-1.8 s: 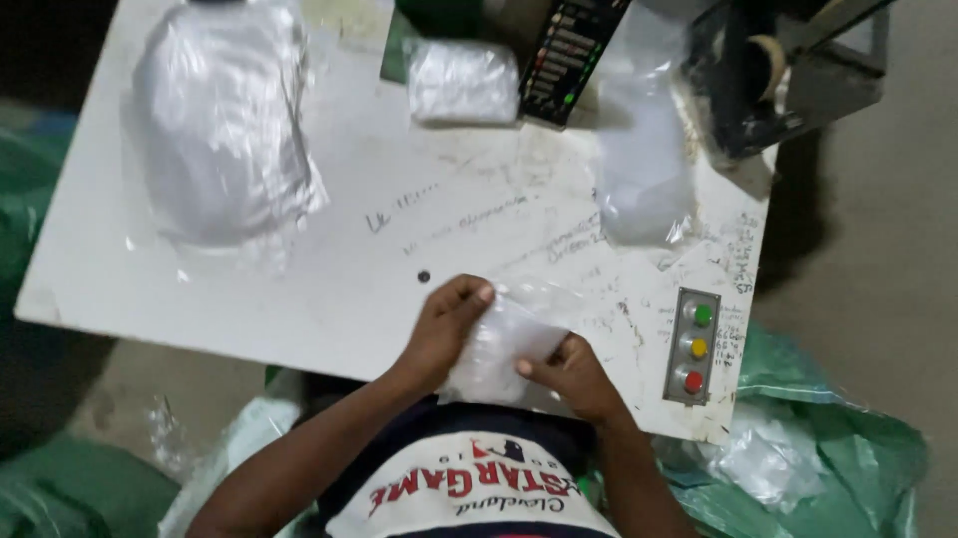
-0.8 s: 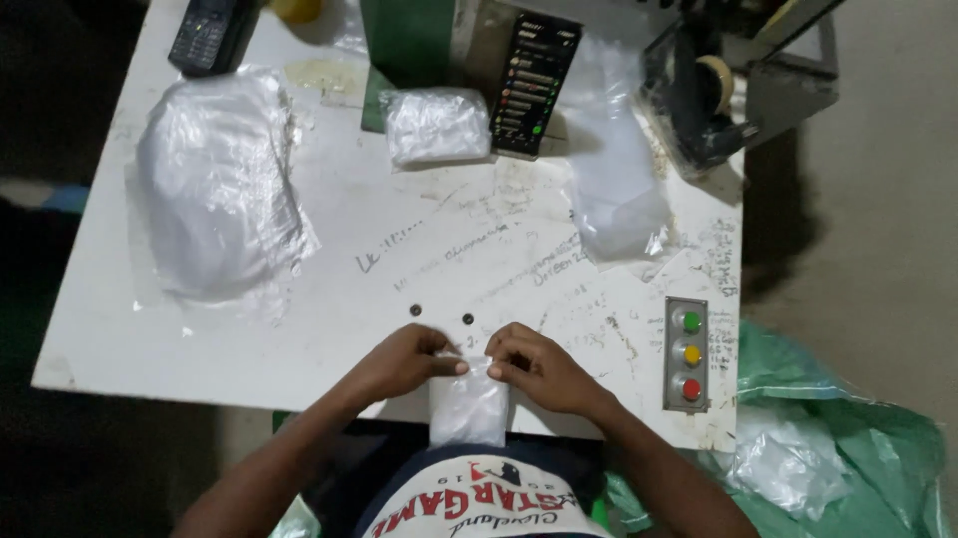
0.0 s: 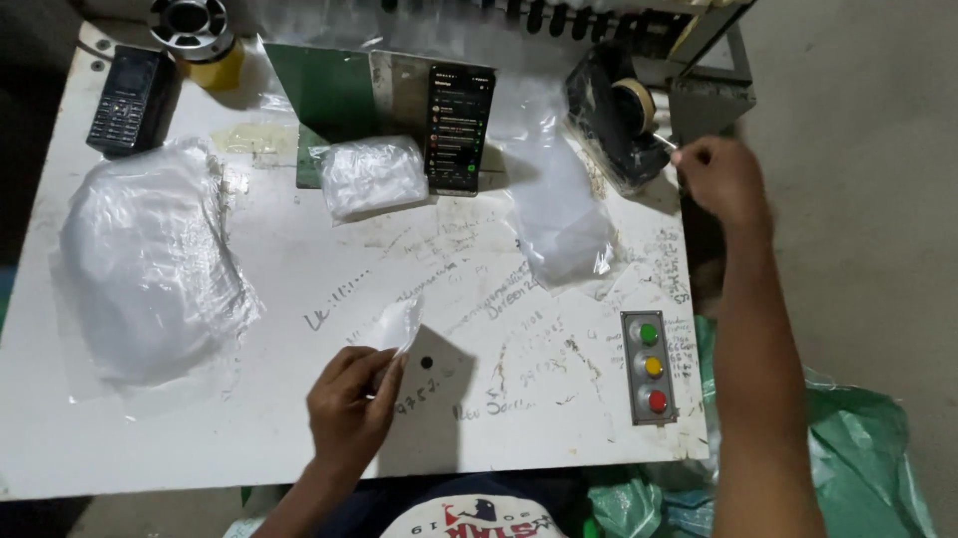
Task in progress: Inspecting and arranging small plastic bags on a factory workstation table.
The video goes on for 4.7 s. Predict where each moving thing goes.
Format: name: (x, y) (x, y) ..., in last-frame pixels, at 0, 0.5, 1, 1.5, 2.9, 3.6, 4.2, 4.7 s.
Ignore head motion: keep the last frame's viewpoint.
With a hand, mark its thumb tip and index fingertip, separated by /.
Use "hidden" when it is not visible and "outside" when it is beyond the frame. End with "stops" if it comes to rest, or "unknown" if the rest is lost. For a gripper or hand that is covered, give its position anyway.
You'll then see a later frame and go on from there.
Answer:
folded packet of plastic bags: (392, 329) (431, 326) (434, 339) (361, 273) stops
stack of small plastic bags: (557, 206) (557, 206) (557, 206) (554, 213) (463, 334) (465, 362) (483, 399) (632, 375)
clear plastic wrapper bag: hidden hidden hidden hidden hidden hidden (180, 326) (505, 372)
left hand: (403, 361)/(398, 354) (464, 354)/(464, 362) (403, 320)/(408, 325) (336, 321)/(310, 298) (442, 342)/(424, 313) (420, 371)/(415, 361) (167, 339)/(169, 341) (471, 346)/(490, 359)
right hand: (677, 145)/(680, 161) (473, 340)/(484, 349) (491, 319)/(495, 317) (547, 206)/(587, 176) (463, 407)/(460, 337) (484, 394)/(480, 366) (511, 424)/(489, 373) (619, 382)/(643, 360)

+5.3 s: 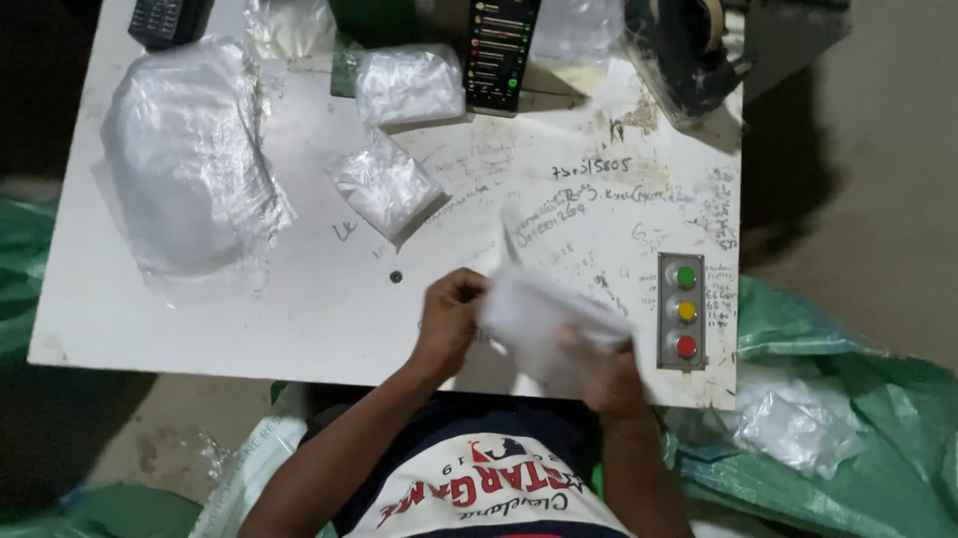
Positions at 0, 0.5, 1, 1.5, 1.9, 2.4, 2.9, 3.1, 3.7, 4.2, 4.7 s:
stack of small plastic bags: (551, 326) (552, 293) (518, 273) (520, 303) (492, 273) (491, 338) (489, 377) (488, 374) (454, 285) (465, 279) (494, 284)
clear plastic wrapper bag: (516, 299) (540, 262) (518, 273) (520, 303) (495, 273) (491, 333) (489, 374) (488, 374) (454, 285) (465, 279) (494, 284)
left hand: (504, 299)/(493, 291) (508, 289)/(532, 268) (550, 323)/(552, 314) (502, 324)/(513, 285) (527, 312)/(529, 282) (460, 308)/(461, 291) (485, 342)/(478, 331) (487, 336)/(475, 331) (446, 313)/(443, 301) (470, 309)/(465, 303) (523, 316)/(525, 318)
right hand: (589, 356)/(564, 337) (558, 313)/(550, 289) (547, 279)/(541, 280) (581, 285)/(581, 260) (565, 283)/(553, 248) (547, 317)/(548, 290) (509, 333)/(506, 325) (500, 339)/(508, 337) (748, 31)/(725, 62) (750, 43)/(771, 66) (684, 173)/(685, 176)

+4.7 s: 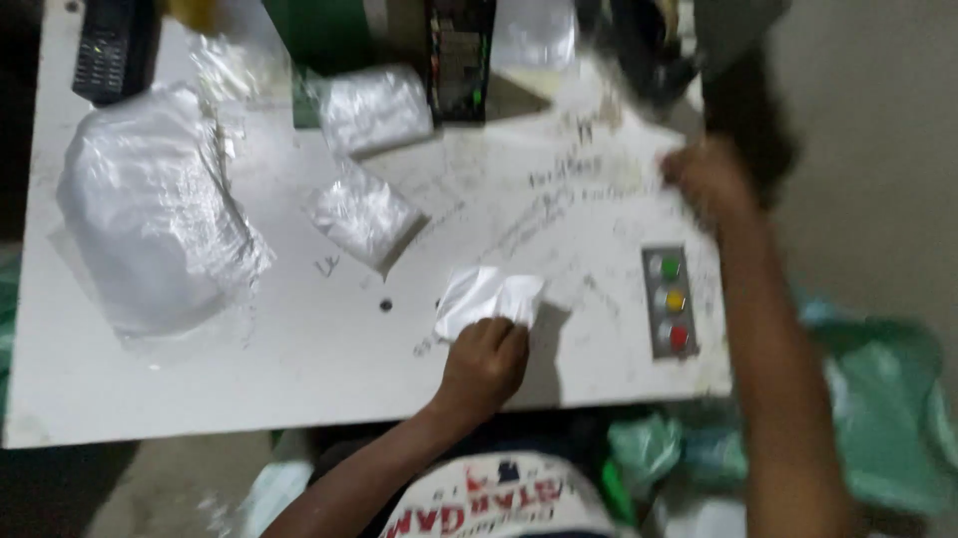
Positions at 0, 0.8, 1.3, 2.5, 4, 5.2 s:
folded packet of plastic bags: (367, 217) (367, 217) (504, 285) hidden hidden hidden
stack of small plastic bags: (488, 300) (402, 225) (501, 272) hidden hidden hidden
stack of small plastic bags: (239, 67) (239, 67) (239, 67) (239, 67) outside (460, 328)
stack of small plastic bags: (534, 33) (534, 33) (534, 33) (534, 33) (587, 65) (606, 180)
clear plastic wrapper bag: (488, 300) (402, 225) (501, 272) hidden hidden hidden
left hand: (520, 330)/(522, 331) (357, 232)/(350, 226) (434, 283)/(426, 265) (463, 327)/(454, 334) (195, 18)/(177, 25) (434, 308)/(444, 309)
right hand: (659, 173)/(661, 175) (413, 241)/(424, 219) (513, 296)/(520, 267) (475, 88)/(492, 98) (608, 108)/(613, 73) (478, 335)/(474, 306)

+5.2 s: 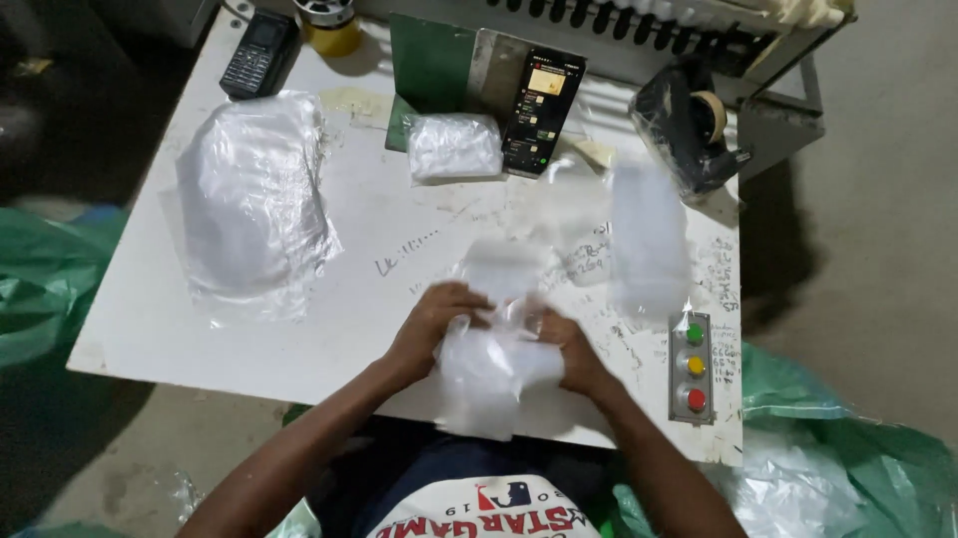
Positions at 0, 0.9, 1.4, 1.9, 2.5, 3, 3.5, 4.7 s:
stack of small plastic bags: (494, 351) (488, 321) (522, 344) (547, 365) (552, 357) (568, 348) (561, 335) (590, 288)
clear plastic wrapper bag: hidden hidden hidden (345, 301) (514, 317) (484, 297) (510, 311) (481, 281)
left hand: (480, 325)/(487, 328) (477, 313)/(470, 304) (231, 260)/(209, 262) (341, 297)/(344, 286) (482, 314)/(480, 311) (459, 298)/(458, 291) (467, 329)/(475, 311) (457, 318)/(464, 309)
right hand: (512, 360)/(511, 333) (480, 353)/(503, 310) (531, 350)/(534, 320) (555, 366)/(561, 341) (573, 377)/(545, 349) (577, 358)/(575, 318) (568, 339)/(572, 322) (604, 292)/(595, 289)

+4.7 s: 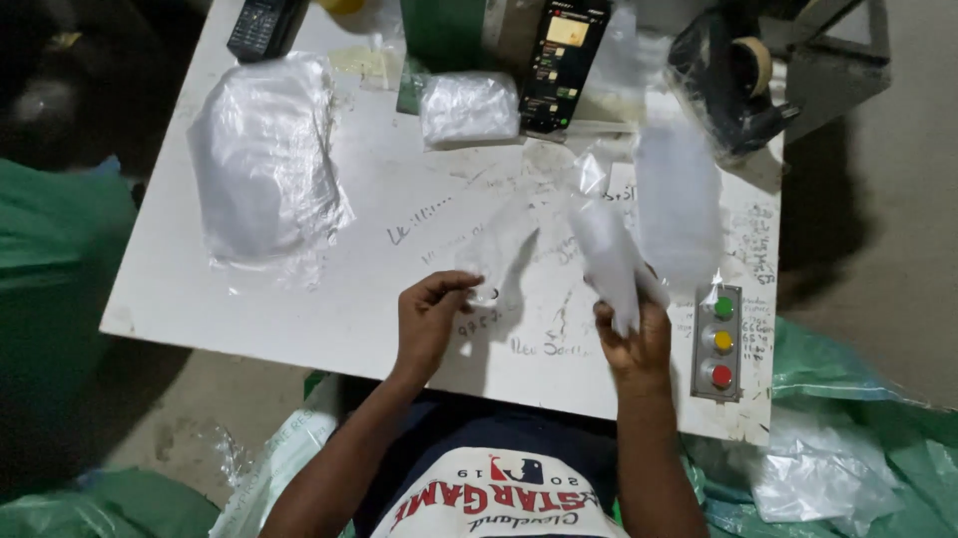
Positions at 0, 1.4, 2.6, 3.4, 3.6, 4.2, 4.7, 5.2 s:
stack of small plastic bags: (611, 262) (498, 256) (412, 270) stops
stack of small plastic bags: (678, 202) (678, 202) (678, 202) (663, 209) (659, 205) (650, 193) (589, 256) (577, 272)
clear plastic wrapper bag: (497, 254) (495, 253) (415, 270) stops
single clear plastic bag: (581, 176) (581, 176) (575, 178) (536, 236) (543, 232) hidden hidden hidden
left hand: (470, 292)/(477, 283) (525, 314)/(530, 309) (461, 275)/(461, 251) (531, 272)/(537, 271) (534, 258)/(541, 256) (613, 255)/(606, 240) (558, 280)/(540, 283) (550, 238)/(506, 217)
right hand: (625, 266)/(616, 263) (534, 306)/(515, 304) (572, 187)/(569, 180) (664, 213)/(702, 191) (679, 233)/(685, 218) (655, 269)/(649, 256) (611, 319)/(633, 279) (567, 298)/(563, 272)

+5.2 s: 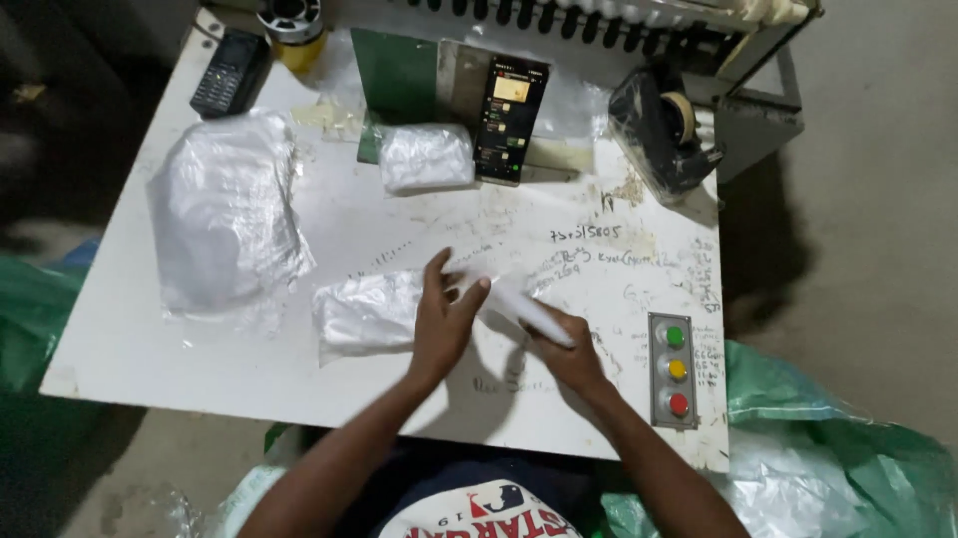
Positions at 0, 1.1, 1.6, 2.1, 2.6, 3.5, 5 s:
stack of small plastic bags: (524, 308) (521, 349) (679, 341) (572, 367) (565, 361) (530, 305) (579, 285)
clear plastic wrapper bag: hidden (228, 263) (513, 342) (540, 329) (543, 351) (530, 308) (580, 288)
left hand: (495, 277)/(458, 256) (195, 258)/(191, 261) (500, 295)/(509, 308) (520, 303)/(507, 289) (522, 329)/(511, 328) (526, 313)/(527, 301) (578, 355)/(580, 352)
right hand: (521, 333)/(517, 307) (534, 349)/(548, 321) (645, 333)/(685, 347) (589, 392)/(569, 354) (578, 366)/(567, 350) (561, 331)/(559, 303) (592, 334)/(584, 330)

